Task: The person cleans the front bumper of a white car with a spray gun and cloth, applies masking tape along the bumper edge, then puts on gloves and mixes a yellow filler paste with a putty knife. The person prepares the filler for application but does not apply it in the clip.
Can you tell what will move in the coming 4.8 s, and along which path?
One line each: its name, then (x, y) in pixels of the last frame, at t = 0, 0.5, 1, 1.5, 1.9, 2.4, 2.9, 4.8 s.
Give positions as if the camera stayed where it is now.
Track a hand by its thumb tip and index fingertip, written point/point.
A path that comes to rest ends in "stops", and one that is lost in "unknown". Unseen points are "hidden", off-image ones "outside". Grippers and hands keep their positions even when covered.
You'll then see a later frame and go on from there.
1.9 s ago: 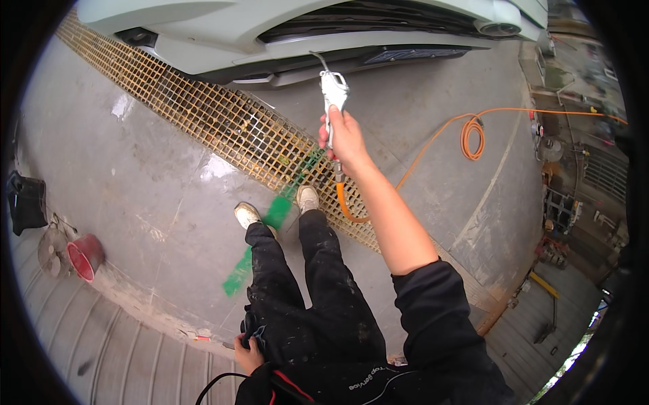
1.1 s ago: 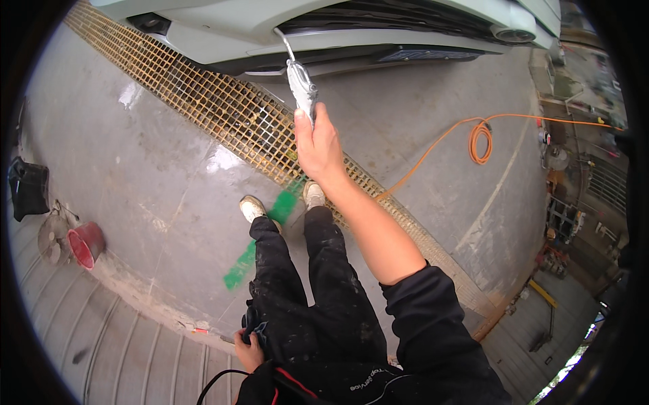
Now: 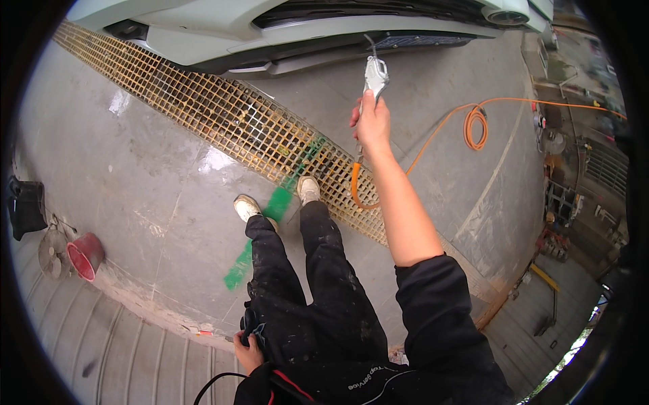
white air spray gun with orange hose: (374, 81) (376, 82) (327, 82) (343, 76) (407, 79) (346, 92) (366, 81) (355, 87)
right hand: (368, 89)/(358, 102) (378, 88)/(358, 100) (330, 91)/(313, 107) (344, 87)/(328, 101) (408, 85)/(387, 92) (347, 100)/(330, 113) (368, 89)/(347, 100) (357, 92)/(337, 108)

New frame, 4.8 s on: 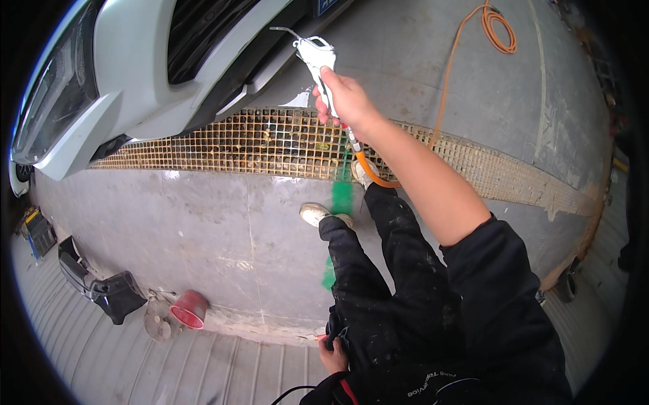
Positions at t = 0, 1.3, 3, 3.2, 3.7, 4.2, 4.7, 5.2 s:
white air spray gun with orange hose: (318, 63) (300, 56) hidden hidden hidden hidden hidden hidden
left hand: (336, 338)/(331, 338) (325, 336)/(318, 336) unknown
right hand: (323, 67)/(317, 94) (301, 68)/(299, 95) unknown

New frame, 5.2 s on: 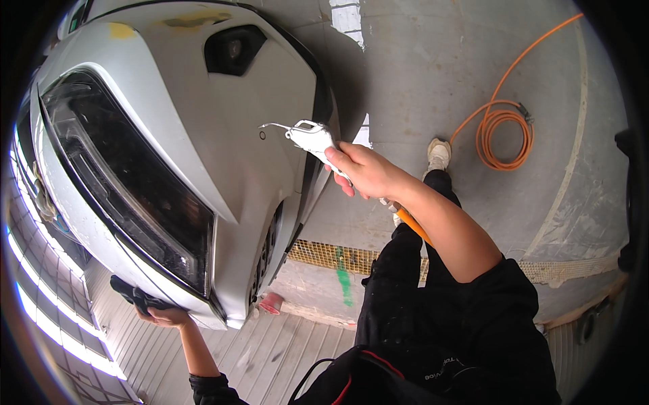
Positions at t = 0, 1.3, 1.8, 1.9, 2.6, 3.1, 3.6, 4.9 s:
white air spray gun with orange hose: (315, 141) (173, 77) (131, 41) (125, 40) (89, 44) (117, 3) outside outside
dark blue-grey cloth: (135, 294) (145, 281) (85, 184) (72, 165) (76, 169) stops
left hand: (148, 308)/(136, 301) (162, 293)/(145, 288) (108, 204)/(88, 192) (92, 180)/(75, 173) (94, 181)/(77, 176) (96, 185)/(79, 179) stops
right hand: (325, 148)/(332, 173) (178, 90)/(226, 74) (130, 41)/(170, 18) (124, 38)/(162, 15) (86, 44)/(115, 25) (115, 3)/outside outside outside

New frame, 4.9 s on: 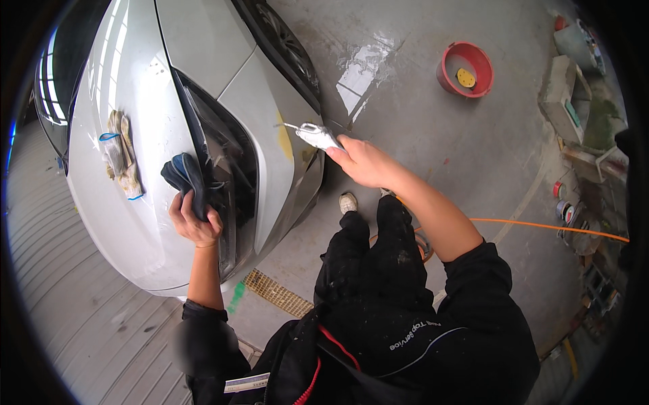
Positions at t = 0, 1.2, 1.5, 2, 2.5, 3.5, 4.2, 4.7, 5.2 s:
white air spray gun with orange hose: (319, 138) (319, 133) (264, 97) (311, 93) (347, 157) (334, 202) (332, 205) (341, 173) (342, 159)
left hand: (206, 207)/(188, 190) (206, 206)/(188, 190) (206, 206)/(188, 190) (206, 207)/(189, 190) (204, 206)/(187, 191) (200, 197)/(185, 181) (196, 190)/(181, 176) (193, 191)/(176, 177) (192, 195)/(173, 180)
right hand: (329, 150)/(343, 155) (327, 147)/(338, 157) (273, 109)/(287, 121) (311, 106)/(317, 121) (353, 163)/(358, 178) (340, 210)/(342, 220) (336, 212)/(334, 222) (341, 177)/(337, 190) (342, 162)/(335, 172)

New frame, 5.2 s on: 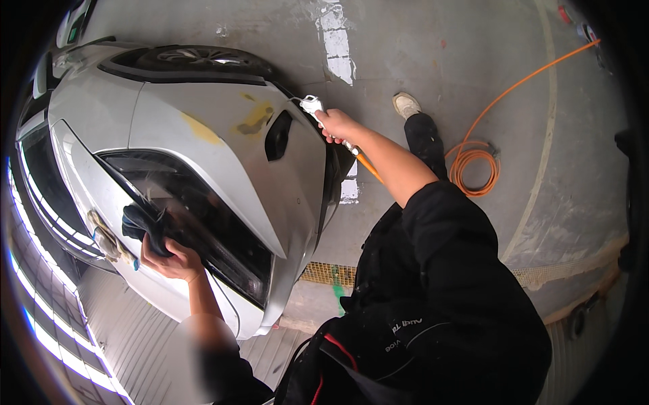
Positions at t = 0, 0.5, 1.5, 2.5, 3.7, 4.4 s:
white air spray gun with orange hose: (314, 108) (309, 95) (298, 85) (301, 93) (316, 121) (322, 121)
right hand: (314, 111)/(319, 127) (311, 98)/(317, 114) (299, 86)/(306, 101) (306, 95)/(318, 111) (322, 124)/(328, 141) (326, 125)/(329, 143)

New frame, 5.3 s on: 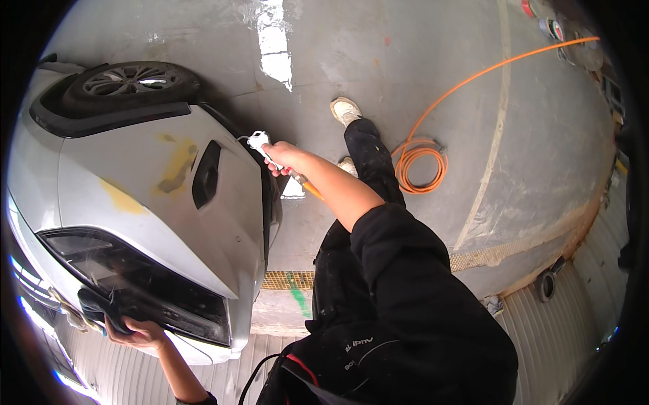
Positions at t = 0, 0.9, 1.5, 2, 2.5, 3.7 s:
white air spray gun with orange hose: (262, 145) (257, 149) (245, 158) (180, 127) (214, 117) (187, 83)
dark blue-grey cloth: (102, 308) (103, 285) (101, 278) (119, 324) hidden (168, 403)
left hand: (120, 318)/(104, 315) (133, 293)/(112, 294) (134, 282)/(111, 285) (134, 333)/(122, 332) (406, 299)/(403, 292) (155, 340)/(161, 327)
right hand: (262, 145)/(267, 162) (261, 151)/(273, 174) (251, 161)/(274, 179) (185, 131)/(212, 148) (214, 122)/(238, 133) (196, 78)/(229, 103)

